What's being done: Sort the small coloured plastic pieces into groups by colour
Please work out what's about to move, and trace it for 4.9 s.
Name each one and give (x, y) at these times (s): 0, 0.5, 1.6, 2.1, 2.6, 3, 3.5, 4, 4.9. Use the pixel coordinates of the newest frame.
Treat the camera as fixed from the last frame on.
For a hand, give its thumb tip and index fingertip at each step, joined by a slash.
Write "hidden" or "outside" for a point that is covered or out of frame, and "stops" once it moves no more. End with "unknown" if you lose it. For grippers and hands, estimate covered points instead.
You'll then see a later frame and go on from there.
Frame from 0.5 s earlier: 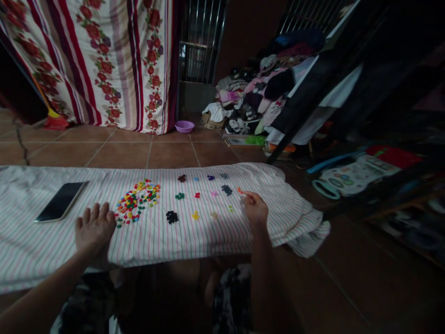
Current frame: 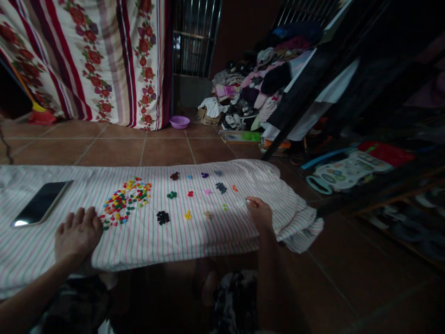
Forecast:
small red plastic piece: hidden hidden hidden hidden hidden (116, 221) (123, 216) (147, 207) (194, 186)
right hand: (251, 204)/(245, 200) (247, 205)/(240, 200) (229, 188)/(225, 185) (144, 205)/(139, 207) (114, 224)/(115, 223) (115, 223)/(116, 223) (127, 218)/(122, 217) (150, 209)/(144, 207) (197, 188)/(191, 185)

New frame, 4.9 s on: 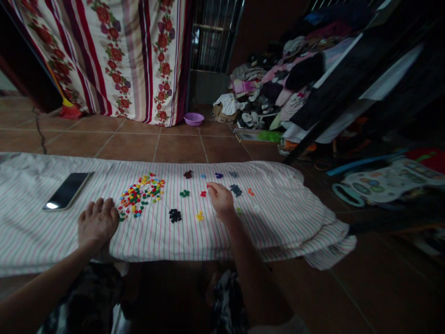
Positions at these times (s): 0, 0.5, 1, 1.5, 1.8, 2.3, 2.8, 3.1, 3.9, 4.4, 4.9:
small tan plastic piece: hidden hidden hidden hidden hidden hidden hidden hidden (144, 201) (181, 192) (208, 186)
right hand: (212, 189)/(206, 185) (212, 194)/(207, 193) (210, 196)/(206, 193) (208, 196)/(203, 194) (206, 194)/(203, 189) (156, 206)/(151, 205) (127, 215)/(127, 216) (127, 214)/(125, 216) (148, 204)/(143, 204) (184, 195)/(178, 195) (209, 189)/(205, 187)

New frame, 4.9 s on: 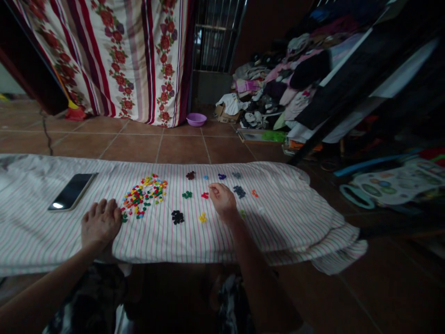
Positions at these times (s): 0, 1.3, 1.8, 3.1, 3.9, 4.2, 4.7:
small tan plastic piece: (210, 187) (219, 213) hidden hidden hidden hidden hidden
right hand: (212, 190)/(208, 189) (221, 223)/(219, 217) (224, 219)/(221, 221) (134, 214)/(123, 213) (131, 211)/(124, 213) (135, 208)/(129, 210) (132, 208)/(133, 208)

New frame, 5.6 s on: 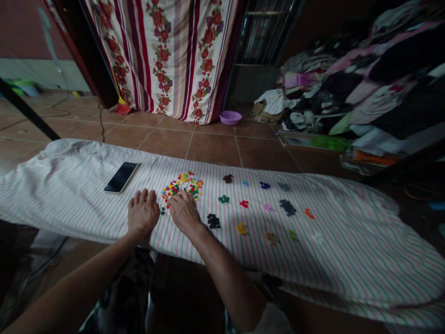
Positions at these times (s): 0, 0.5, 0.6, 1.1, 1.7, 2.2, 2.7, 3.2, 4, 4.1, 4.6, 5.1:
small tan plastic piece: hidden hidden hidden (181, 195) (226, 195) (265, 216) (266, 229) (266, 230) hidden hidden hidden hidden
right hand: (169, 204)/(166, 206) (168, 206)/(164, 203) (168, 205)/(164, 202) (181, 198)/(177, 197) (226, 199)/(223, 196) (268, 218)/(261, 219) (272, 231)/(264, 234) (277, 236)/(263, 230) (271, 245)/(264, 230) (270, 240)/(265, 229) (225, 213)/(218, 212) (178, 207)/(172, 204)

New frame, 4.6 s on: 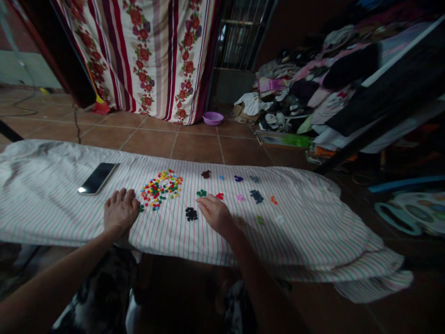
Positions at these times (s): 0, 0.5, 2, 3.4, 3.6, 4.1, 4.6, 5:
small tan plastic piece: hidden hidden hidden (234, 194) (243, 203) (243, 215) stops
right hand: (200, 205)/(195, 204) (157, 202)/(151, 200) (151, 194)/(147, 192) (237, 198)/(233, 196) (246, 206)/(241, 204) (247, 219)/(241, 217) stops

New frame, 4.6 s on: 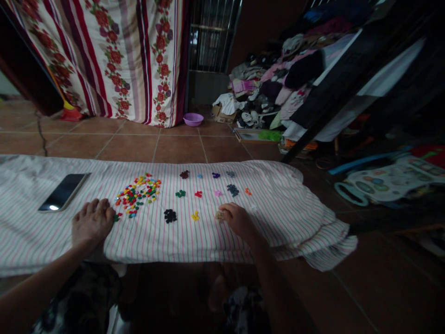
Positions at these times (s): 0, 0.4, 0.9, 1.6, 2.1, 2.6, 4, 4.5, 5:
small orange plastic piece: hidden hidden hidden hidden hidden hidden (253, 182) (252, 191) (250, 191)
right hand: (226, 212)/(219, 213) (227, 211)/(219, 212) (225, 209)/(218, 208) (175, 196)/(169, 195) (125, 210)/(119, 209) (124, 213)/(121, 214) (249, 184)/(249, 179) (254, 193)/(253, 190) (255, 193)/(252, 190)

